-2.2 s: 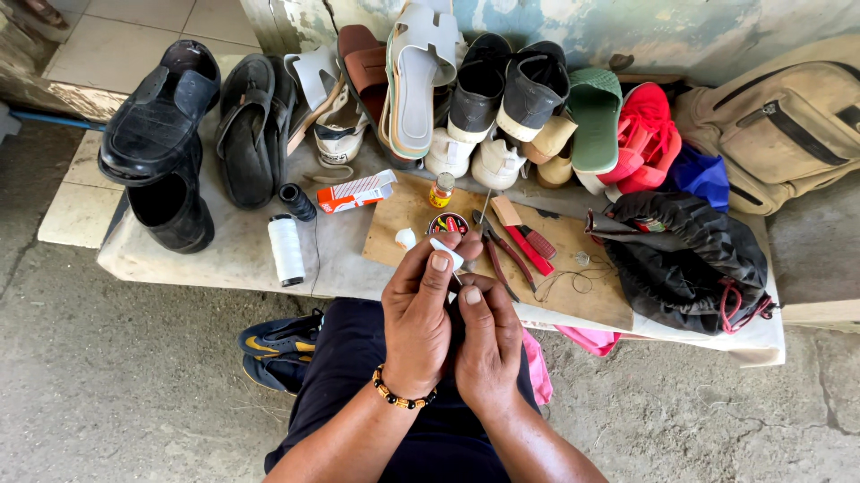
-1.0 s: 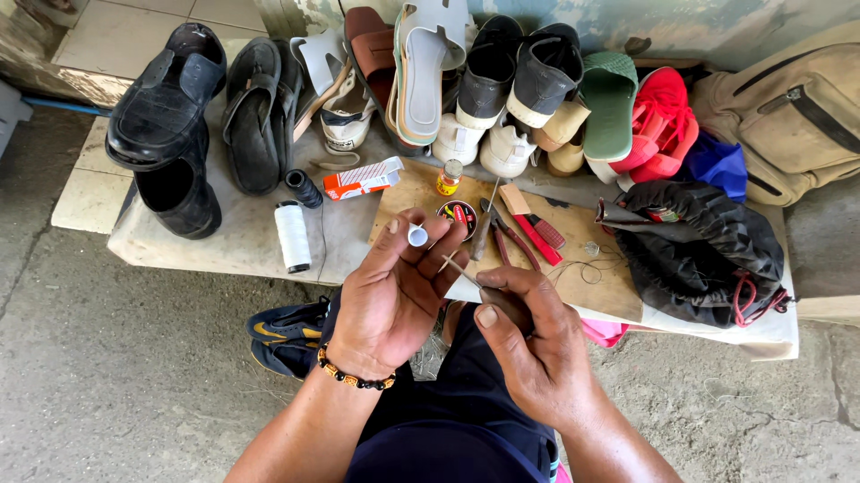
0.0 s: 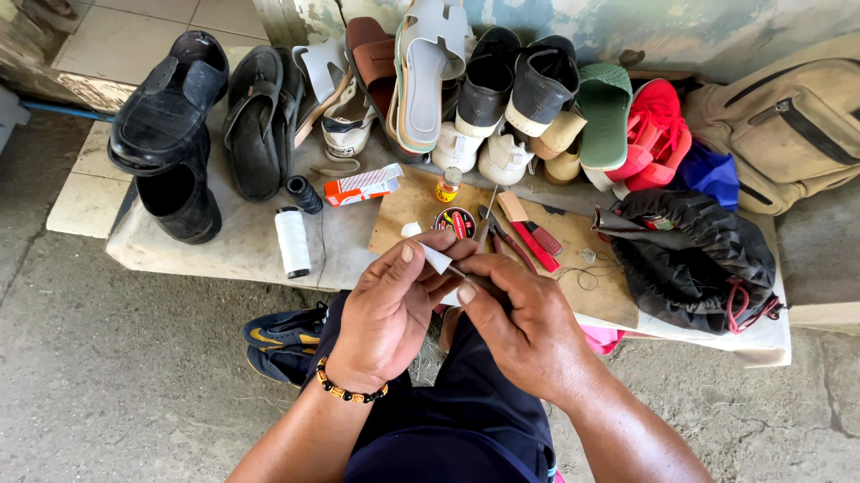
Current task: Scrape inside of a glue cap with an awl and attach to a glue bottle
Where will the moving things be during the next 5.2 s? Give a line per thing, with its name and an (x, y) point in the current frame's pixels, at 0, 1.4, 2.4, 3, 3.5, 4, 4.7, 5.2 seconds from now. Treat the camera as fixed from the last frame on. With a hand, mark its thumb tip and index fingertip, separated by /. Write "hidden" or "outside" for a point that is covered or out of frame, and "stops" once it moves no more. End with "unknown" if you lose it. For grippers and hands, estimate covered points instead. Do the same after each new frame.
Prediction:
small white conical glue cap: (435, 259) (433, 255) (423, 244) (440, 282) (445, 283) (422, 262) (395, 253) (410, 258)
short awl with dark wooden handle: (478, 284) (461, 287) (469, 279) (490, 299) (485, 304) (451, 290) (472, 303) (458, 291)
left hand: (414, 251)/(447, 240) (421, 251)/(443, 242) (403, 238)/(432, 231) (422, 274)/(444, 274) (437, 281)/(450, 276) (414, 259)/(431, 256) (384, 233)/(409, 247) (392, 241)/(421, 248)
right hand: (463, 290)/(456, 268) (452, 290)/(444, 274) (453, 289)/(455, 261) (476, 304)/(464, 297) (473, 304)/(466, 307) (442, 288)/(440, 291) (465, 312)/(461, 300) (446, 298)/(440, 274)

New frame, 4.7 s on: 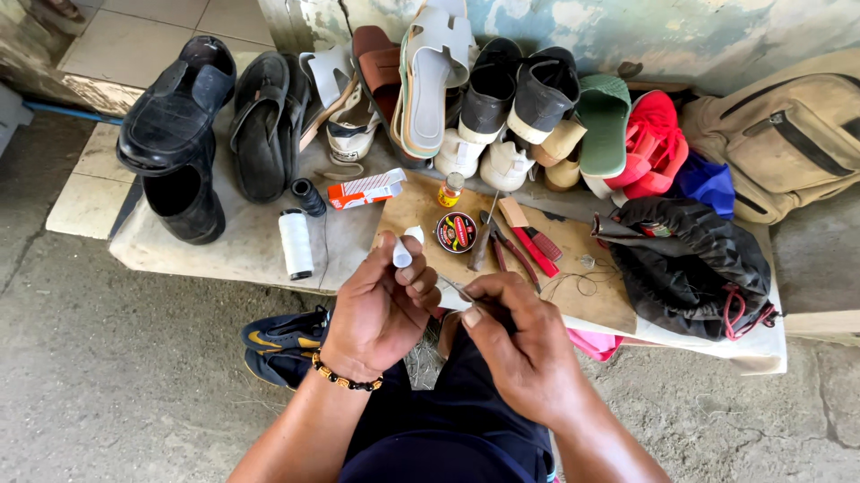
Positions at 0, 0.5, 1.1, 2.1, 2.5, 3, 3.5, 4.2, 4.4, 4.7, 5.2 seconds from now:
small white conical glue cap: (400, 255) (416, 260) (407, 257) (395, 246) (396, 244) (399, 250) (407, 259) (424, 271) (431, 274) (439, 284) (403, 265)
short awl with dark wooden handle: (477, 303) (463, 292) (444, 276) (435, 289) (474, 297) (452, 285) (440, 278) (460, 293) (465, 297) (476, 301) (491, 315)
left hand: (390, 235)/(414, 249) (397, 243)/(426, 251) (393, 247)/(411, 247) (373, 228)/(407, 236) (383, 226)/(411, 234) (382, 232)/(414, 238) (389, 239)/(416, 244) (411, 267)/(432, 260) (416, 265)/(439, 263) (425, 274)/(450, 278) (385, 254)/(409, 259)
right hand: (470, 312)/(466, 300) (452, 298)/(446, 275) (432, 275)/(425, 264) (427, 291)/(422, 279) (457, 301)/(450, 291) (440, 291)/(434, 263) (426, 273)/(424, 259) (447, 301)/(446, 279) (455, 303)/(453, 277) (464, 305)/(463, 290) (477, 320)/(469, 309)

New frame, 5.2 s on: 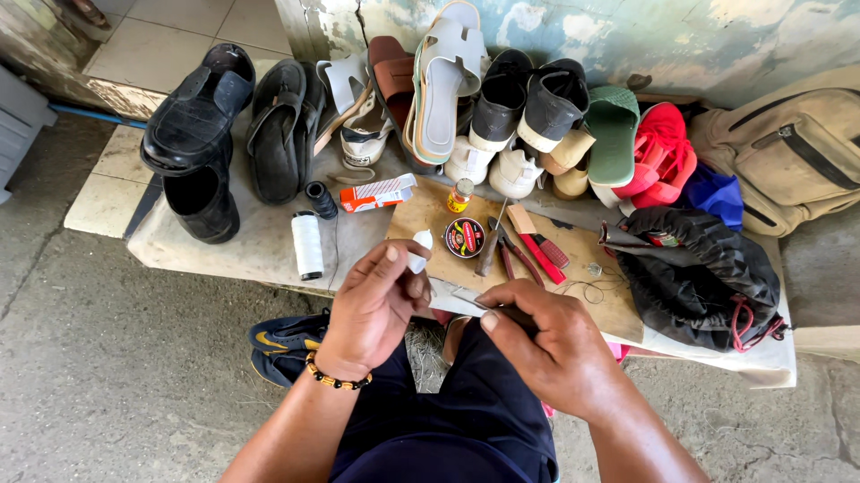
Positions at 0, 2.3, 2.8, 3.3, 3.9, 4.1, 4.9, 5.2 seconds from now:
small white conical glue cap: (415, 263) (427, 335) (389, 263) (389, 258) (405, 253) (413, 252) (453, 249) (446, 252)
short awl with dark wooden handle: (500, 313) hidden hidden hidden (456, 280) (453, 272) (481, 260) (479, 258)
left hand: (399, 251)/(421, 258) (433, 321)/(434, 331) (379, 251)/(395, 257) (375, 246)/(392, 247) (390, 233)/(415, 246) (398, 231)/(420, 243) (443, 232)/(463, 240) (437, 235)/(457, 247)

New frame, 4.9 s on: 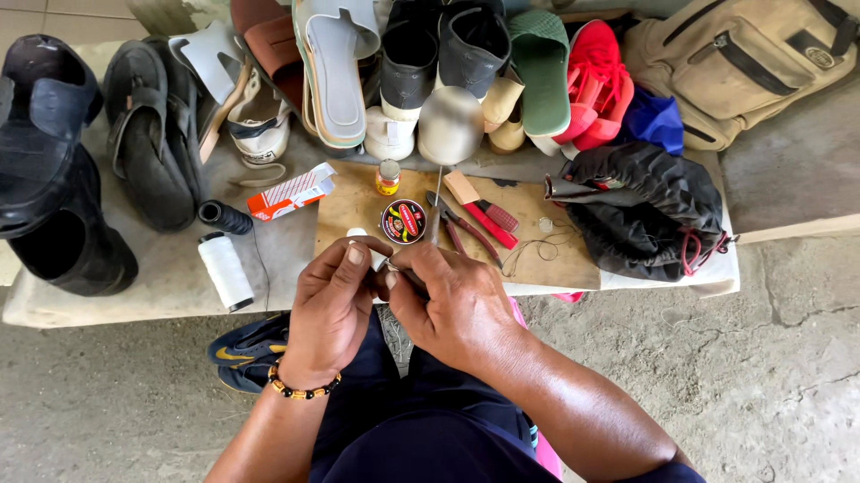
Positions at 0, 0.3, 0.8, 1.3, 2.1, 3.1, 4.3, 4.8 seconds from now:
small white conical glue cap: (376, 260) (370, 265) (369, 247) (377, 264) (342, 249) (345, 255) (327, 232) (332, 241)
short awl with dark wooden handle: (407, 276) (405, 271) (402, 264) (411, 272) (397, 277) (377, 271) (364, 263) (384, 271)
left hand: (359, 246)/(387, 246) (354, 249)/(383, 253) (352, 233)/(380, 236) (357, 248)/(384, 258) (319, 231)/(363, 243) (321, 242)/(351, 241) (304, 223)/(336, 223) (310, 223)/(347, 227)
right hand: (394, 272)/(394, 264) (386, 270)/(392, 264) (392, 260)/(397, 250) (392, 275)/(400, 272) (381, 282)/(371, 262) (365, 270)/(362, 259) (355, 264)/(355, 251) (371, 273)/(366, 254)

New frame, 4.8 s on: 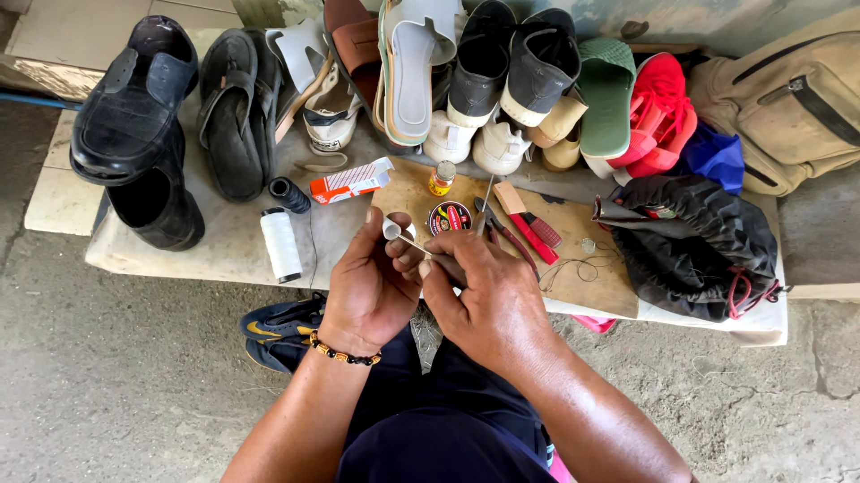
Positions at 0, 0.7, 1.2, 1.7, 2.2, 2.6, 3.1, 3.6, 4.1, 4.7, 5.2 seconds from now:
small white conical glue cap: (391, 229) (403, 245) (395, 230) (390, 221) (381, 216) (388, 222) (393, 228) (385, 220) (367, 251) (366, 234) (414, 221)
short awl with dark wooden handle: (441, 262) (440, 247) (418, 253) (412, 247) (432, 255) (435, 259) (424, 245) (412, 246) (478, 318) (470, 315) (470, 311)
left hand: (374, 211)/(406, 219) (384, 224)/(415, 227) (375, 213)/(404, 221) (369, 207)/(395, 216) (363, 195)/(395, 208) (367, 202)/(402, 215) (373, 208)/(402, 215) (362, 204)/(392, 213) (367, 242)/(368, 238) (360, 222)/(359, 214) (418, 211)/(414, 202)
right hand: (429, 262)/(427, 243) (422, 251)/(419, 246) (410, 250)/(410, 241) (402, 244)/(407, 235) (425, 256)/(428, 240) (419, 255)/(422, 241) (409, 242)/(407, 230) (399, 245)/(401, 234) (471, 321)/(468, 310) (460, 319)/(459, 317) (462, 314)/(457, 316)

